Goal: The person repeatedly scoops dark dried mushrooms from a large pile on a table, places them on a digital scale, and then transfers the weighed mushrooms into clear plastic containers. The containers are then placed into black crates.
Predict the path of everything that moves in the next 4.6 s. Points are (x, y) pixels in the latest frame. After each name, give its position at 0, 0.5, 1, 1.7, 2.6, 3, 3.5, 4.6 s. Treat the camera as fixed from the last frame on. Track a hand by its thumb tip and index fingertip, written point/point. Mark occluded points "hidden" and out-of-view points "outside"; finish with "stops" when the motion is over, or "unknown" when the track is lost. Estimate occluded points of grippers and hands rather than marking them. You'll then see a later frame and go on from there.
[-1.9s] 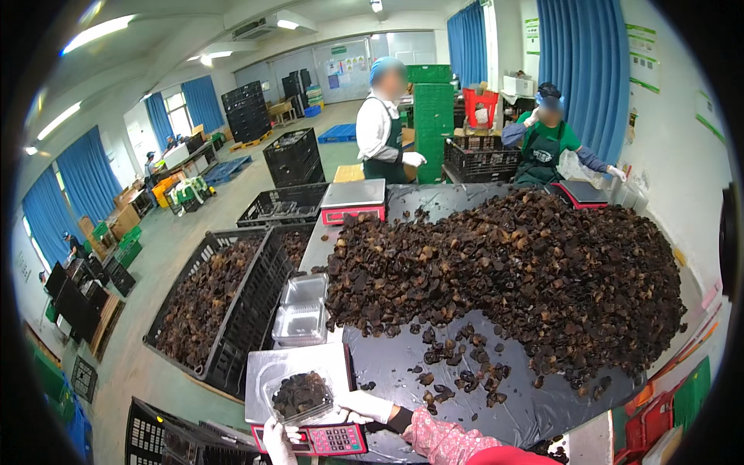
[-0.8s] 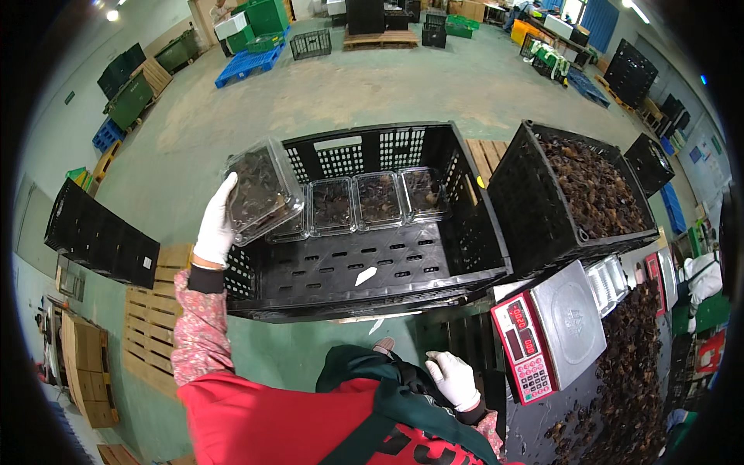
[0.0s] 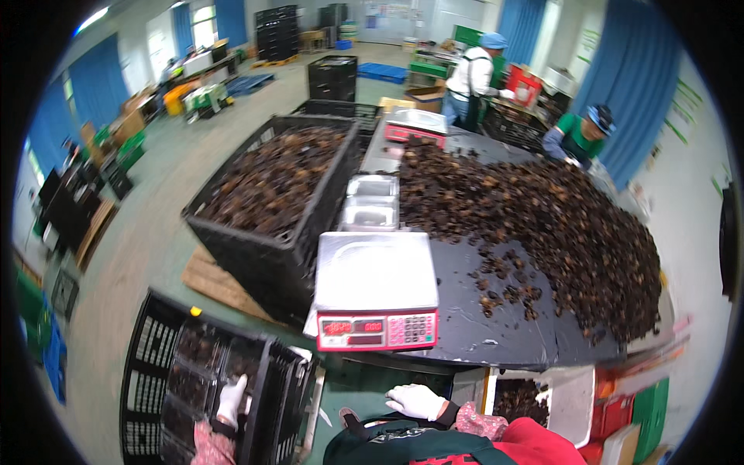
clear plastic clamshell container: (370, 209) (370, 209) (370, 209) (363, 217) (357, 221) (369, 217) (367, 212) (374, 273)
left hand: (244, 375)/(245, 388) (189, 343)/(196, 338) (373, 228)/(368, 227) (360, 238)/(359, 231) (352, 223)/(350, 224) (357, 211)/(357, 211) (358, 195)/(355, 195) (460, 313)/(462, 302)
right hand: (387, 405)/(390, 397) (466, 339)/(462, 335) (463, 348)/(462, 336) (459, 348)/(458, 337) (458, 346)/(454, 338) (456, 347)/(453, 340) (456, 345)/(453, 338) (488, 312)/(491, 299)

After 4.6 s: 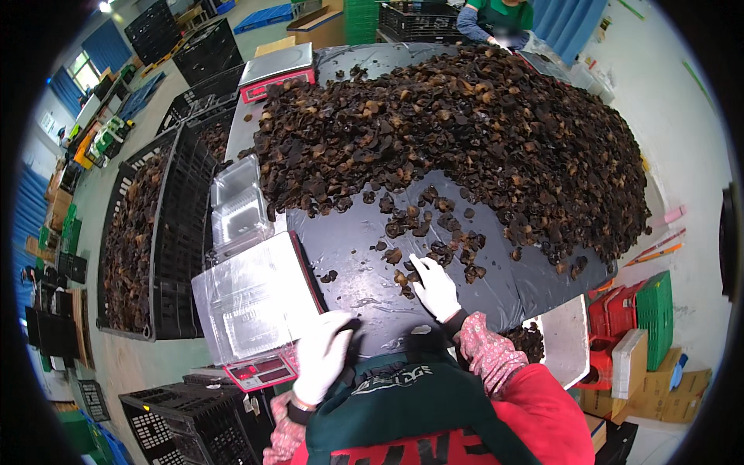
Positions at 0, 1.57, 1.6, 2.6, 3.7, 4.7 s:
handful of dark dried mushrooms: (405, 280) (379, 327) (380, 327) (242, 324) (246, 331) (246, 331)
handful of dark dried mushrooms: hidden hidden hidden hidden (379, 327) (249, 312)
left hand: (349, 333)/(348, 318) (376, 305)/(388, 308) (378, 306)/(388, 308) (246, 315)/(243, 311) (373, 309)/(390, 308) (245, 311)/(235, 305)
right hand: (416, 280)/(415, 262) (399, 266)/(396, 254) (400, 261)/(397, 248) (424, 269)/(422, 264) (400, 282)/(405, 277) (462, 275)/(467, 270)

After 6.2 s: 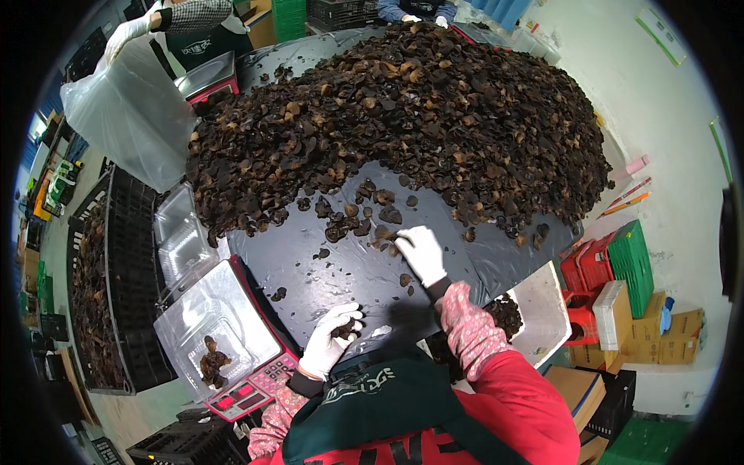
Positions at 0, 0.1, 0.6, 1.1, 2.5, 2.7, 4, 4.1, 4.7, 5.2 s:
handful of dark dried mushrooms: (344, 329) (341, 331) (333, 331) (354, 291) (194, 351) (206, 356) hidden hidden hidden hidden
left hand: (344, 319)/(354, 307) (342, 322)/(350, 305) (332, 315)/(340, 307) (361, 293)/(353, 285) (193, 350)/(190, 339) (181, 356)/(171, 342) (353, 303)/(363, 308) (355, 304)/(367, 303) (359, 301)/(372, 307) (356, 305)/(366, 314)
right hand: (398, 243)/(400, 236) (384, 260)/(384, 253) (376, 240)/(377, 229) (415, 256)/(406, 253) (226, 367)/(211, 348) (296, 313)/(296, 306) (399, 285)/(400, 273) (396, 285)/(395, 277) (412, 267)/(411, 263) (415, 256)/(411, 250)

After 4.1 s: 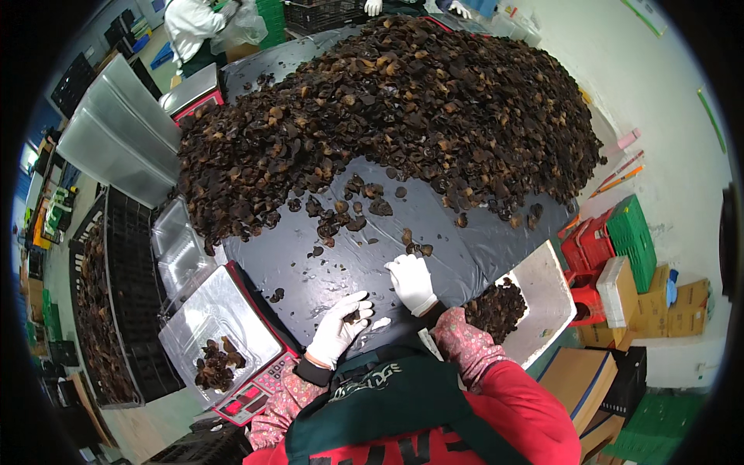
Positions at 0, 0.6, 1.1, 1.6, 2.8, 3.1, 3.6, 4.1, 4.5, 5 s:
handful of dark dried mushrooms: (352, 315) (359, 311) (355, 317) (343, 313) (339, 313) (255, 354) (193, 366) hidden hidden hidden
handful of dark dried mushrooms: hidden hidden hidden hidden (403, 209) (377, 206) (203, 349) hidden hidden hidden
left hand: (351, 299)/(362, 297) (354, 296)/(368, 301) (352, 300)/(363, 308) (334, 297)/(352, 296) (337, 297)/(347, 298) (239, 345)/(251, 336) (194, 364)/(186, 357) (202, 374)/(194, 363) (329, 312)/(333, 304) (334, 315)/(340, 313)
right hand: (390, 277)/(389, 269) (404, 258)/(403, 254) (406, 246)/(402, 240) (396, 246)/(397, 236) (395, 196)/(389, 193) (368, 202)/(371, 199) (208, 356)/(204, 347) (309, 247)/(307, 231) (348, 268)/(346, 246) (334, 253)/(339, 248)

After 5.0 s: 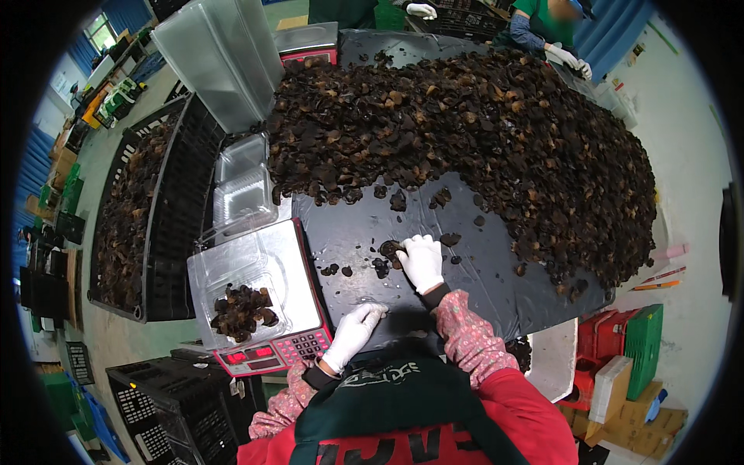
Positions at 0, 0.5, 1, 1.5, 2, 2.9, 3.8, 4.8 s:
handful of dark dried mushrooms: (392, 252) (369, 317) (365, 321) (398, 281) (401, 278) (224, 305) hidden hidden
handful of dark dried mushrooms: hidden hidden hidden hidden hidden hidden (382, 193) (316, 262)
left hand: (379, 310)/(384, 310) (360, 303)/(377, 301) (356, 301)/(376, 298) (398, 285)/(401, 276) (411, 282)/(406, 279) (227, 306)/(214, 290) (247, 322)/(225, 297) (194, 336)/(194, 323)
right hand: (400, 252)/(405, 249) (389, 279)/(392, 272) (377, 301)/(378, 290) (485, 232)/(479, 222) (460, 233)/(458, 233) (262, 334)/(253, 324) (378, 202)/(379, 193) (302, 249)/(297, 244)

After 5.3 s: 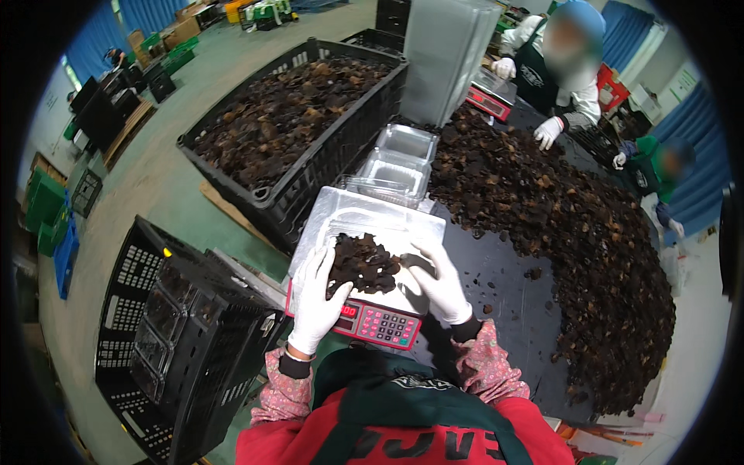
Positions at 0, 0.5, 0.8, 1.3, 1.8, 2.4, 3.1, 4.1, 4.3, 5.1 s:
handful of dark dried mushrooms: (534, 274) (530, 274) (529, 266) (453, 328) (402, 303) (398, 249) hidden hidden hidden hidden
left hand: (345, 287)/(331, 251) (337, 286)/(331, 261) (364, 308)/(366, 291) (441, 333)/(442, 310) (392, 302)/(388, 286) (316, 271)/(317, 259) (270, 306)/(276, 300) (257, 319)/(264, 311) (267, 323)/(272, 315) (275, 320)/(282, 313)
right hand: (412, 269)/(413, 244) (529, 285)/(532, 282) (526, 270)/(527, 265) (464, 320)/(457, 313) (409, 307)/(400, 283) (456, 269)/(451, 258) (435, 254)/(439, 247) (477, 236)/(480, 237) (477, 228)/(483, 234) (397, 251)/(392, 244)

